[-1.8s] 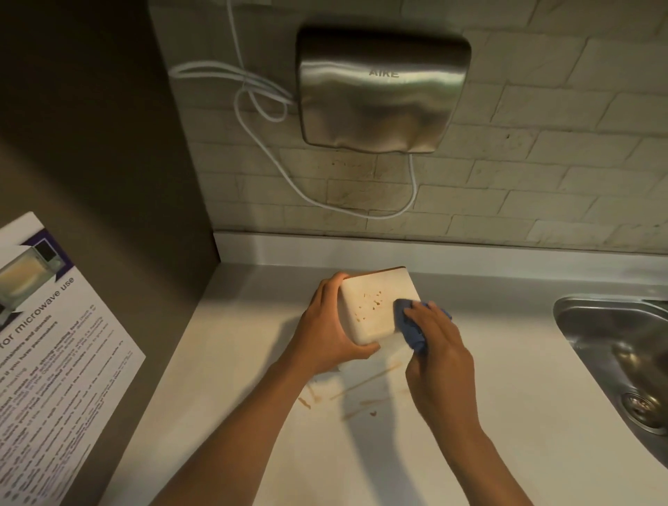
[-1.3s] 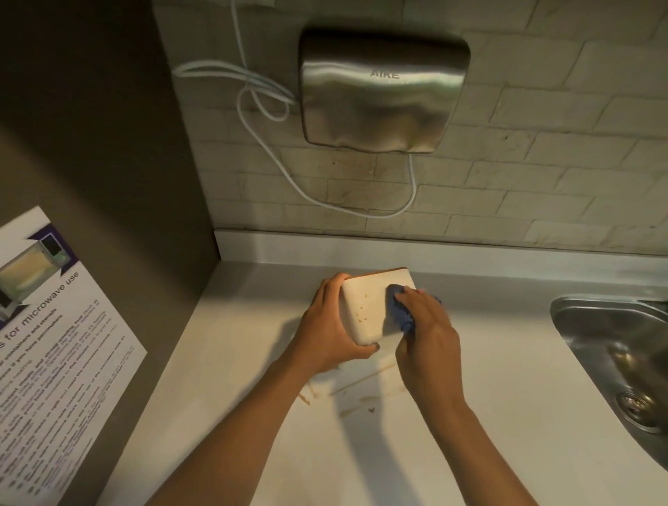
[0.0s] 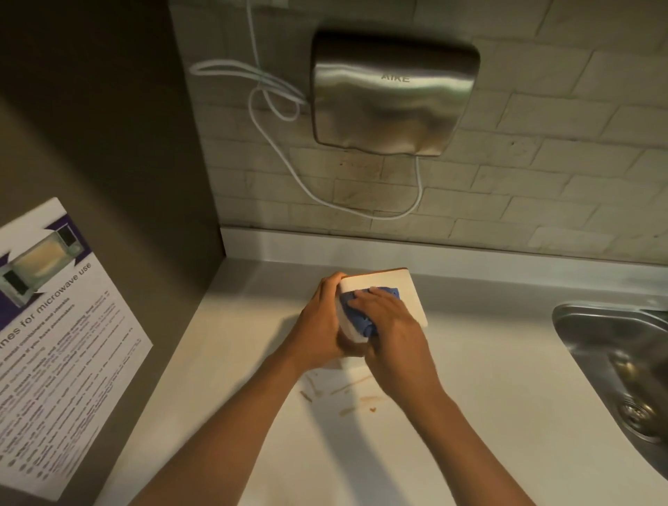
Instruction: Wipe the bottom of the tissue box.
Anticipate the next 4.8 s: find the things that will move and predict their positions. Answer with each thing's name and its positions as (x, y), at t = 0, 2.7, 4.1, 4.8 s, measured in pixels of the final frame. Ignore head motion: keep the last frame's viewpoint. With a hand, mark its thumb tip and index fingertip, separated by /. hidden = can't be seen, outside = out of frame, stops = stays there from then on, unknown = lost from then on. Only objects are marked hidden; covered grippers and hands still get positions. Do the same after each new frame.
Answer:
white tissue box with wooden lid: (382, 304) (395, 307) (359, 328) (347, 330)
blue cleaning cloth: (364, 310) (400, 324) (414, 316) (394, 317)
left hand: (373, 344)/(349, 278) (381, 355)/(358, 294) (378, 361)/(377, 300) (340, 362)/(337, 299)
right hand: (369, 337)/(352, 304) (414, 342)/(390, 308) (424, 327)/(412, 299) (396, 338)/(397, 305)

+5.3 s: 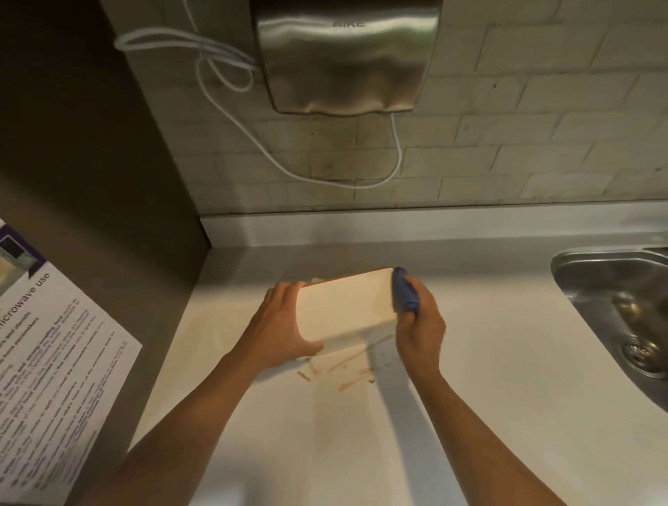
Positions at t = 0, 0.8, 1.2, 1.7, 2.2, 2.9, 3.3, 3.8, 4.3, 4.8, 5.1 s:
white tissue box with wooden lid: (345, 307) (350, 306) (352, 305) (349, 309) (349, 307) (352, 306) (347, 310) (346, 311) (349, 313) (351, 316) (358, 328)
blue cleaning cloth: (405, 291) (358, 338) (357, 330) (367, 330) (362, 333) (321, 357) (378, 303) (368, 296) (368, 299) (389, 289) (387, 311)
left hand: (324, 345)/(306, 284) (326, 348)/(304, 288) (332, 347)/(306, 286) (324, 359)/(301, 291) (326, 360)/(304, 292) (329, 346)/(307, 292) (327, 362)/(306, 297) (332, 364)/(309, 299) (333, 367)/(310, 302) (331, 370)/(309, 302) (334, 382)/(311, 310)
right hand: (412, 301)/(410, 279) (361, 362)/(349, 326) (358, 353)/(346, 319) (370, 358)/(362, 317) (368, 356)/(357, 323) (325, 376)/(306, 347) (383, 330)/(367, 298) (366, 319)/(354, 293) (369, 322)/(356, 291) (387, 310)/(376, 281) (392, 331)/(381, 301)

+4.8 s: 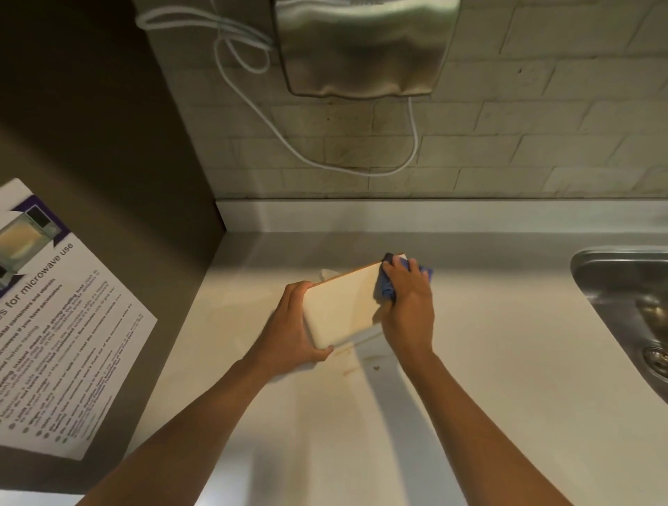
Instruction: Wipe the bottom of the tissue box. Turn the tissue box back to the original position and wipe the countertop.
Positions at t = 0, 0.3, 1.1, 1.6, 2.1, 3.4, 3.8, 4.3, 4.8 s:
white tissue box with wooden lid: (358, 303) (364, 314) (372, 327) (357, 328) (333, 340) (337, 340) (341, 340) (339, 340) (334, 339)
blue cleaning cloth: (398, 278) (395, 298) (447, 298) (438, 336) (411, 348) (388, 356) (352, 359) (397, 321) (303, 297)
left hand: (336, 354)/(317, 286) (338, 365)/(319, 294) (353, 371)/(313, 299) (312, 333)/(295, 296) (287, 354)/(269, 314) (282, 354)/(279, 328) (293, 354)/(277, 329) (290, 358)/(277, 332) (294, 361)/(275, 327)
right hand: (395, 298)/(385, 269) (399, 319)/(389, 288) (441, 296)/(440, 286) (430, 324)/(426, 309) (406, 347)/(404, 323) (377, 386)/(372, 347) (337, 396)/(339, 352) (399, 346)/(386, 315) (309, 308)/(294, 303)

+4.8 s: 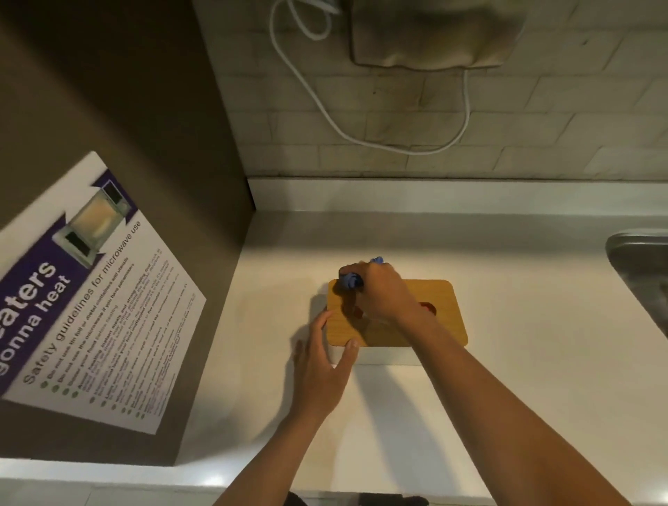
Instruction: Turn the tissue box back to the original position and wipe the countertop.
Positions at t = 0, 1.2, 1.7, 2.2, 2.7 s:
white tissue box with wooden lid: (395, 319) (401, 326) (408, 329) (403, 325) (403, 325)
blue cleaning cloth: (356, 278) (480, 318) (550, 324) (523, 362) (508, 357)
left hand: (356, 340)/(335, 307) (361, 365)/(350, 286) (370, 338)/(349, 288) (362, 334)/(342, 299) (369, 337)/(347, 301)
right hand: (363, 288)/(346, 283) (495, 316)/(489, 298) (561, 333)/(543, 308) (526, 388)/(511, 349) (516, 360)/(510, 345)

